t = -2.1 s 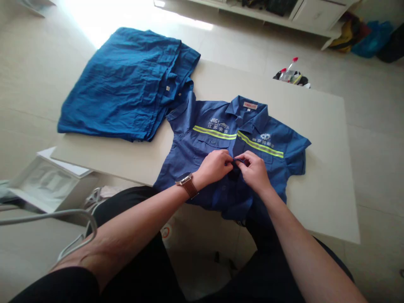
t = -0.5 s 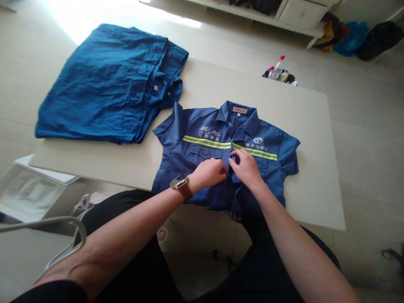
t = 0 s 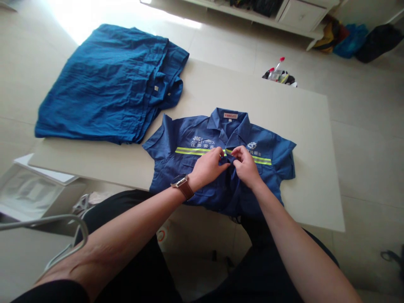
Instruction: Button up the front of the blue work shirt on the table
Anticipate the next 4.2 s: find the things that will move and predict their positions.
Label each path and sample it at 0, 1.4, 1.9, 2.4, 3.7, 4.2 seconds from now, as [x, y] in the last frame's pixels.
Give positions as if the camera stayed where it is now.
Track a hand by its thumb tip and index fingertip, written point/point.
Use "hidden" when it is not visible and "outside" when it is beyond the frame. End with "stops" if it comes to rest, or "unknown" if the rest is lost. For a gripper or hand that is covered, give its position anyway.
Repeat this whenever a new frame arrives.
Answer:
blue work shirt with yellow reflective stripes: [224, 175] [221, 175] [224, 173] [219, 172] [227, 139] [230, 132]
left hand: [227, 164]/[224, 158] [217, 163]/[220, 167] [224, 166]/[226, 165] [203, 185]/[212, 154] [203, 174]/[213, 156] [206, 185]/[215, 165]
right hand: [234, 162]/[232, 155] [226, 160]/[226, 160] [233, 152]/[236, 154] [226, 190]/[230, 161] [240, 132]/[243, 117] [223, 163]/[225, 149]

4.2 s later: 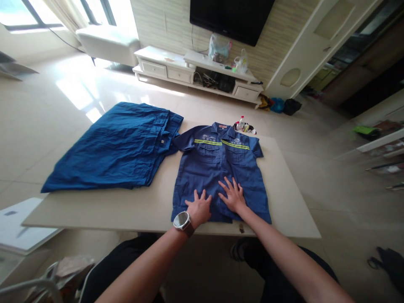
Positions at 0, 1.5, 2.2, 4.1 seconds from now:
blue work shirt with yellow reflective stripes: [221, 168] [230, 164] [231, 164] [227, 164]
left hand: [210, 215]/[214, 196] [222, 211]/[222, 204] [222, 212]/[226, 207] [264, 245]/[270, 251]
right hand: [220, 194]/[219, 182] [234, 199]/[230, 200] [238, 198]/[235, 199] [236, 199]/[234, 199]

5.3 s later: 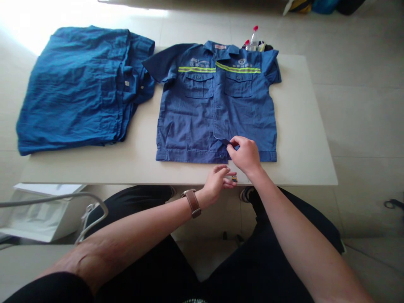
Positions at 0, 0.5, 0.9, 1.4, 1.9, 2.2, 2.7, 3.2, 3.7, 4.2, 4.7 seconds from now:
left hand: [228, 168]/[227, 166] [223, 172]/[216, 166] [223, 166]/[215, 161] [224, 153]/[222, 155] [222, 148]/[219, 148] [223, 146]/[219, 149] [222, 147]/[220, 147] [221, 150]/[221, 147] [222, 152]/[221, 150] [222, 145]/[221, 148] [221, 144]/[217, 151]
right hand: [231, 144]/[229, 147] [236, 140]/[235, 144] [234, 140]/[233, 144] [231, 144]/[229, 147] [225, 149]/[226, 154] [223, 147]/[223, 153] [221, 150]/[220, 145] [225, 146]/[220, 145] [225, 145]/[221, 146] [224, 146]/[221, 149] [223, 145]/[221, 143]

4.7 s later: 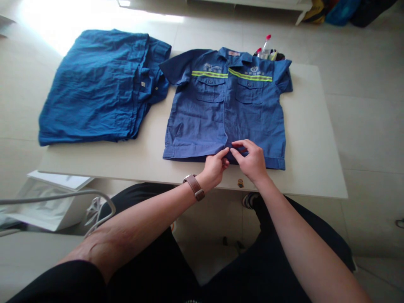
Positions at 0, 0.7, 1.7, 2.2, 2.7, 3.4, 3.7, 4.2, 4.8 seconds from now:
left hand: [231, 148]/[226, 154] [241, 152]/[232, 158] [230, 147]/[232, 149] [228, 146]/[229, 147] [236, 150]/[233, 148] [239, 151]/[236, 152] [238, 149]/[237, 148] [236, 146]/[233, 147] [231, 138]/[226, 143]
right hand: [232, 149]/[230, 147] [237, 146]/[239, 148] [239, 144]/[241, 147] [237, 144]/[240, 147] [237, 145]/[239, 148] [235, 146]/[239, 149] [240, 142]/[242, 144] [235, 147]/[235, 146] [235, 148]/[231, 151]

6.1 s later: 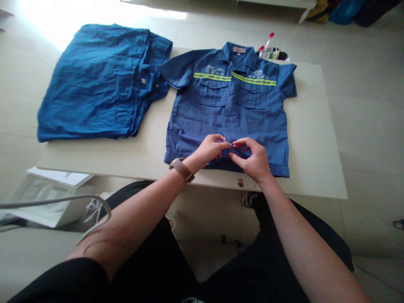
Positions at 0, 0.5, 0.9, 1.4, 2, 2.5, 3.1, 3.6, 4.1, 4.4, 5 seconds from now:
blue work shirt with yellow reflective stripes: [229, 105] [230, 118] [232, 118] [232, 121] [230, 121] [224, 124] stops
left hand: [234, 145]/[226, 145] [226, 172]/[228, 176] [228, 161]/[232, 155] [232, 158]/[236, 156] [233, 151]/[241, 145] [225, 151]/[234, 142] [224, 151]/[232, 141] [232, 147]/[229, 137] [230, 149]/[230, 137] [235, 146]/[232, 150] [235, 149]/[230, 155]
right hand: [231, 152]/[232, 147] [230, 160]/[232, 155] [242, 158]/[240, 148] [247, 159]/[245, 148] [243, 150]/[240, 148] [235, 150]/[233, 149] [233, 151]/[231, 152] [235, 147]/[233, 149] [237, 146]/[235, 150] stops

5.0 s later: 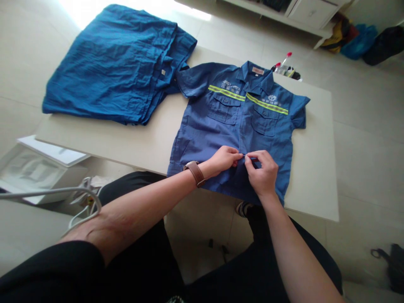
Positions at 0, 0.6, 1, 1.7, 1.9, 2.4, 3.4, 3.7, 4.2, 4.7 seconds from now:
blue work shirt with yellow reflective stripes: [239, 130] [239, 130] [240, 137] [240, 142] stops
left hand: [244, 156]/[238, 161] [247, 163]/[241, 162] [240, 184]/[235, 184] [232, 169]/[230, 170] [233, 167]/[235, 166] [235, 164]/[240, 165] [244, 159]/[242, 161] [243, 158]/[242, 157] [243, 160]/[239, 163] [242, 160]/[240, 163]
right hand: [249, 156]/[246, 159] [250, 155]/[249, 157] [242, 157]/[246, 157] [245, 164]/[247, 157] [243, 166]/[244, 159] [246, 166]/[248, 158] [244, 161]/[246, 155] [245, 157]/[247, 156] [247, 157]/[248, 161] [247, 154]/[249, 157]

